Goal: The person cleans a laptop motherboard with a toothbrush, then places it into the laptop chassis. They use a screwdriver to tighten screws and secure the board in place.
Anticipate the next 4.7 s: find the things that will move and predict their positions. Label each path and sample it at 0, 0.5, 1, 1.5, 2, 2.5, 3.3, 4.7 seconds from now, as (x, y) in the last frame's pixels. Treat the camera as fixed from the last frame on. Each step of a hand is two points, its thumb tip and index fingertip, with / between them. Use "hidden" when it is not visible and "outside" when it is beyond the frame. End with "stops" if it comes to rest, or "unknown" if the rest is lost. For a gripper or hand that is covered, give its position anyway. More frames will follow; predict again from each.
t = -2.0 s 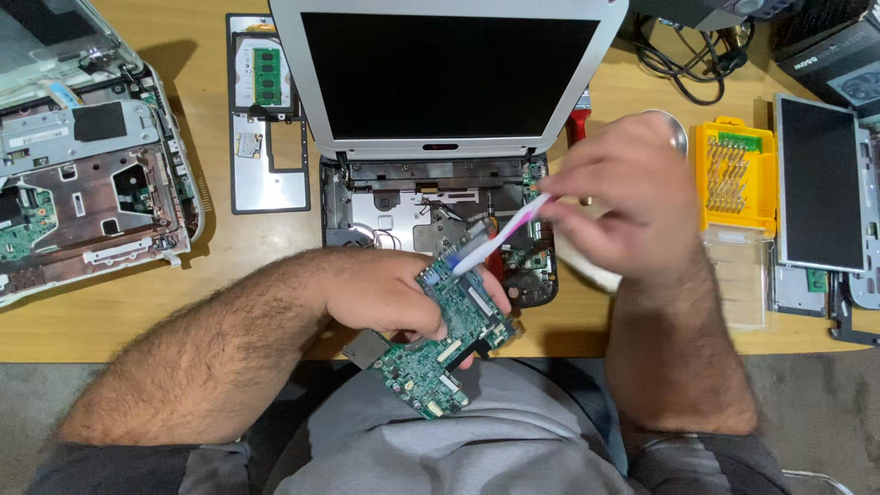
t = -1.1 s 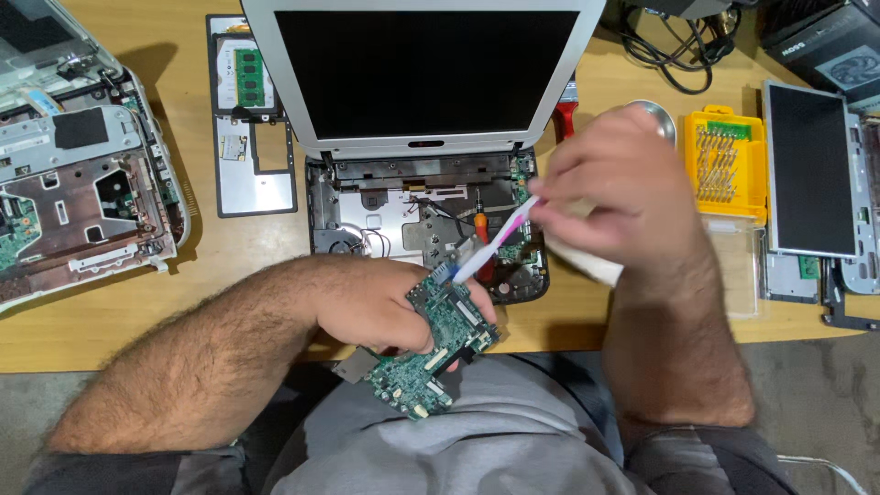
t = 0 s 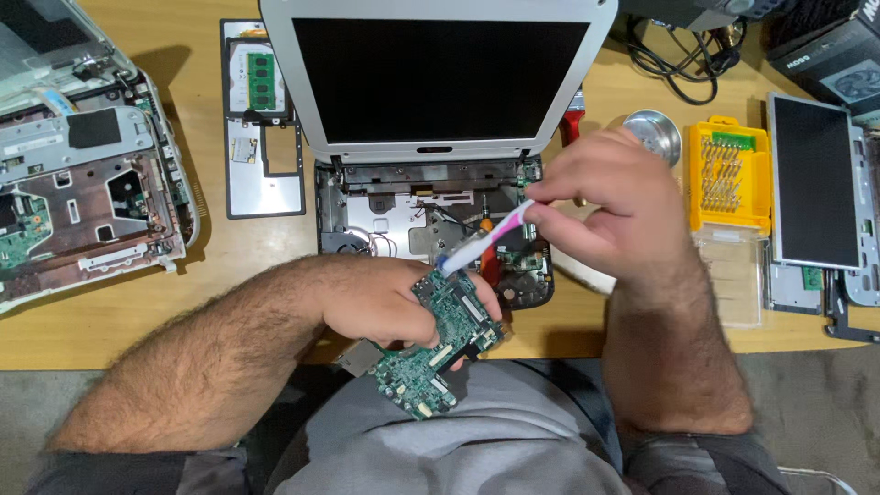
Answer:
green laptop motherboard: (437, 341) (438, 328) (485, 247) (534, 197) (507, 237) (458, 216) (458, 227) (472, 245)
pink and white toothbrush: (500, 230) (505, 212) (622, 308) (737, 274) (720, 209) (607, 177) (497, 150) (520, 171)
left hand: (431, 340)/(501, 331) (427, 331)/(498, 321) (480, 293)/(492, 175) (442, 209)/(420, 142) (408, 249)/(469, 230) (453, 268)/(476, 123) (454, 301)/(427, 119) (464, 319)/(445, 151)
right hand: (524, 218)/(530, 203) (532, 196)/(537, 189) (568, 331)/(536, 208) (601, 221)/(607, 163) (574, 192)/(566, 119) (581, 187)/(543, 111) (541, 177)/(526, 146) (551, 187)/(544, 170)

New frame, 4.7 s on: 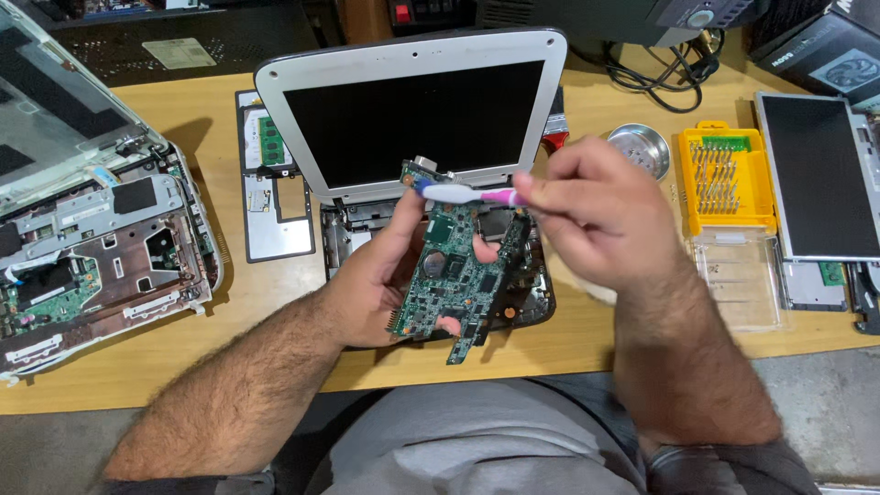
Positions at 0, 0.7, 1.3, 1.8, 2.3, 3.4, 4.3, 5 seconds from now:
green laptop motherboard: (454, 268) (447, 270) (449, 285) (451, 287) (452, 291) (453, 257) (449, 249) (399, 200)
pink and white toothbrush: (495, 197) (521, 179) (525, 203) (525, 217) (512, 238) (521, 216) (520, 196) (492, 218)
left hand: (455, 338)/(420, 187) (441, 343)/(425, 180) (436, 353)/(441, 201) (435, 353)/(445, 207) (432, 358)/(449, 209) (430, 290)/(478, 243) (429, 275)/(472, 228) (400, 271)/(387, 145)
right hand: (526, 208)/(516, 194) (564, 179)/(539, 167) (547, 199)/(544, 180) (544, 212)/(538, 194) (527, 238)/(526, 215) (536, 220)/(559, 204) (528, 201)/(555, 190) (502, 230)/(523, 219)

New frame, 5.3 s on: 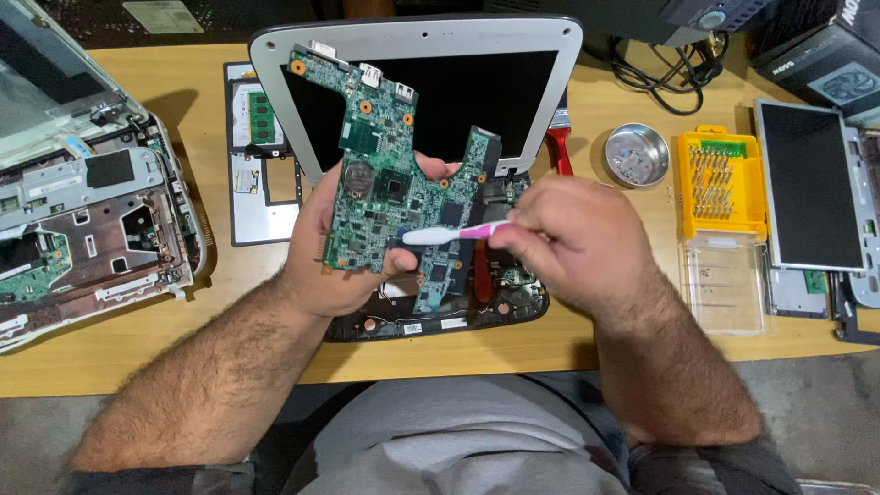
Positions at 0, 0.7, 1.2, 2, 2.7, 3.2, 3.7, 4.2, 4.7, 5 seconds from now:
green laptop motherboard: (396, 190) (386, 180) (360, 164) (369, 174) (355, 172) (344, 165) (359, 172) (376, 182) (349, 168) (347, 167)
pink and white toothbrush: (478, 231) (497, 187) (485, 218) (473, 266) (476, 227) (486, 222) (479, 205) (472, 212) (502, 210) (497, 229)
left hand: (414, 267)/(422, 178) (400, 251)/(398, 163) (379, 234)/(377, 140) (392, 246)/(383, 155) (382, 249)/(365, 152) (369, 239)/(351, 139) (385, 245)/(374, 149) (393, 256)/(391, 162) (369, 238)/(357, 140) (371, 245)/(362, 146)
right hand: (492, 246)/(518, 242) (512, 201)/(544, 220) (502, 226)/(517, 244) (485, 274)/(514, 267) (485, 239)/(516, 239) (494, 236)/(522, 242) (487, 220)/(521, 234) (484, 224)/(513, 236) (518, 219)/(542, 228) (508, 238)/(528, 239)

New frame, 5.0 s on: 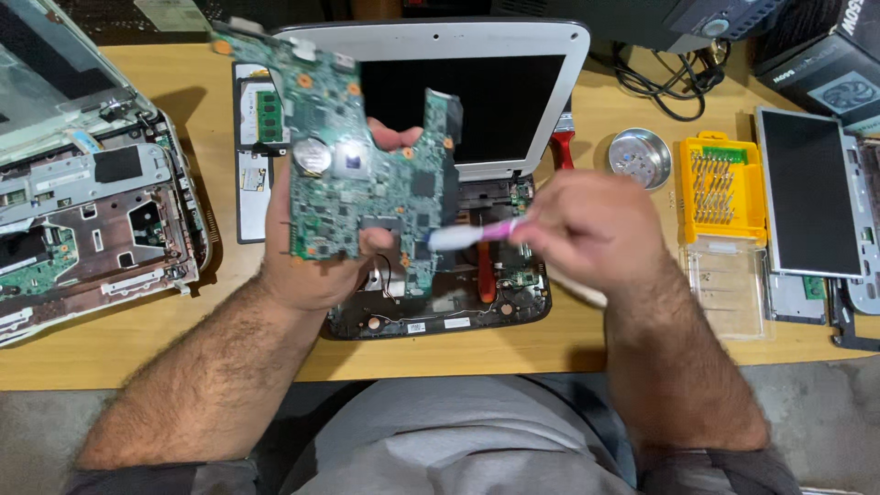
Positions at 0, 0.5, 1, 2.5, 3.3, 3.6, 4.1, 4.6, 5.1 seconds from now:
green laptop motherboard: (357, 165) (362, 168) (376, 180) (441, 228) (445, 232) (447, 241) (454, 253) (444, 301) (449, 298)
pink and white toothbrush: (500, 230) (479, 238) (490, 239) (496, 223) (495, 191) (485, 203) (506, 188) (539, 215) (519, 226)
left hand: (380, 242)/(371, 145) (391, 238)/(365, 131) (387, 250)/(403, 163) (403, 232)/(444, 216) (423, 243)/(477, 229) (431, 248)/(483, 244) (434, 268)/(485, 252) (432, 285)/(478, 300) (453, 276)/(502, 285)
right hand: (511, 239)/(531, 241) (492, 249)/(509, 251) (500, 254)/(520, 249) (511, 231)/(510, 212) (512, 209)/(521, 213) (505, 214)/(518, 216) (529, 200)/(538, 207) (558, 222)/(565, 207) (541, 217)/(550, 212)

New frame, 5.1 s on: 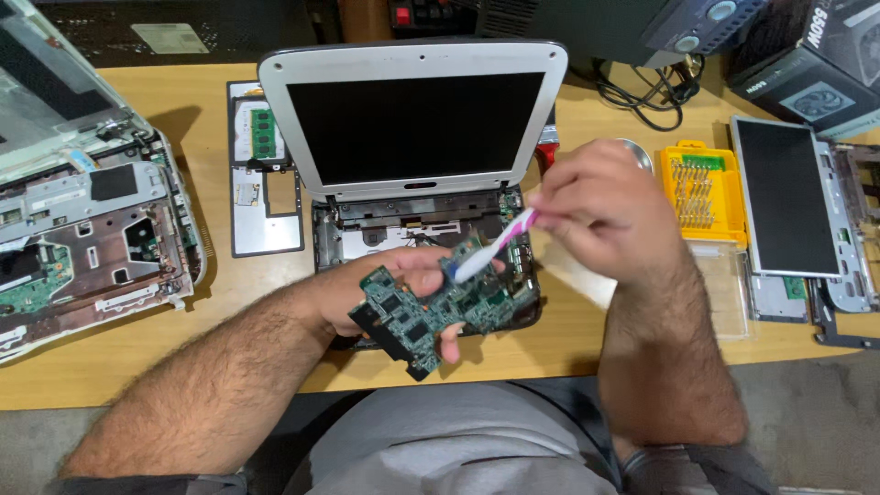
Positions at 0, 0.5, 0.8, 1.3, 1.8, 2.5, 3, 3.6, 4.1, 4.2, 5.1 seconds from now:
green laptop motherboard: (443, 305) (440, 298) (441, 296) (442, 296) (431, 295) (442, 300) (430, 291) (422, 279) (418, 255) (414, 242) (397, 239)
pink and white toothbrush: (509, 235) (502, 236) (500, 227) (508, 212) (494, 235) (490, 242) (531, 189) (540, 191) (667, 92) (640, 102) (546, 230)
left hand: (446, 284)/(493, 292) (433, 277)/(467, 299) (439, 272)/(480, 305) (441, 279)/(481, 307) (426, 279)/(473, 293) (433, 287)/(479, 307) (426, 274)/(472, 297) (411, 276)/(468, 300) (396, 259)/(449, 268) (392, 251)/(431, 237) (372, 250)/(395, 196)
right hand: (529, 225)/(538, 220) (521, 231)/(528, 231) (518, 227)/(526, 229) (534, 209)/(538, 204) (508, 233)/(516, 233) (504, 236)/(511, 230) (545, 195)/(548, 185) (557, 198)/(560, 190) (655, 128)/(649, 126) (633, 139)/(625, 142) (541, 228)/(545, 190)

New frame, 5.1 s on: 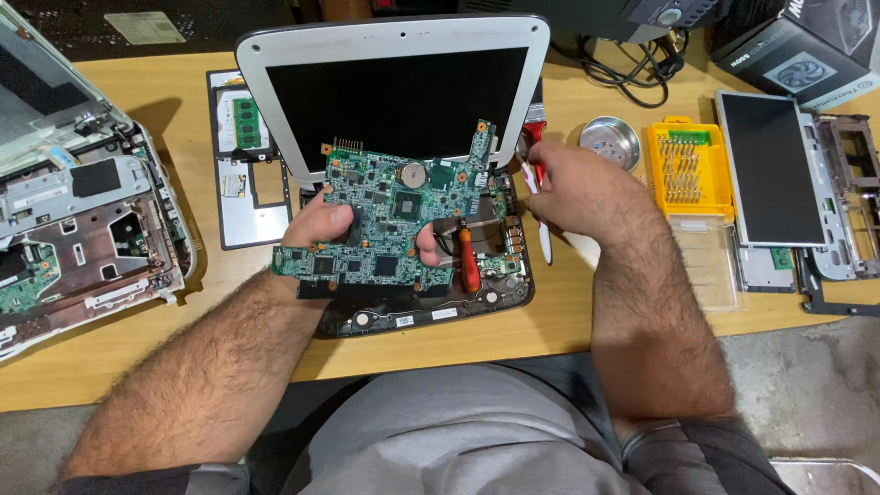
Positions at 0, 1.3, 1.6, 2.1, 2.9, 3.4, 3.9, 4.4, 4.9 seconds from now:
green laptop motherboard: (388, 223) (427, 206) (438, 222) (437, 243) (424, 253) (438, 220) (400, 262) (407, 274) (390, 271)
pink and white toothbrush: (538, 209) hidden hidden (514, 188) stops
left hand: (363, 233)/(384, 181) (432, 288)/(413, 209) (408, 297)/(407, 278) (394, 310)/(394, 246) (373, 292)/(368, 277) (349, 290)/(353, 277) (324, 275)/(327, 266) (307, 283)/(332, 267) (299, 288)/(315, 289)
right hand: (533, 207)/(535, 169) (469, 222)/(465, 180) (470, 214)/(469, 179) (469, 324)/(429, 210) (510, 323)/(401, 238) (494, 298)/(425, 193) (432, 337)/(391, 243) (444, 341)/(390, 262) (424, 317)/(371, 253)

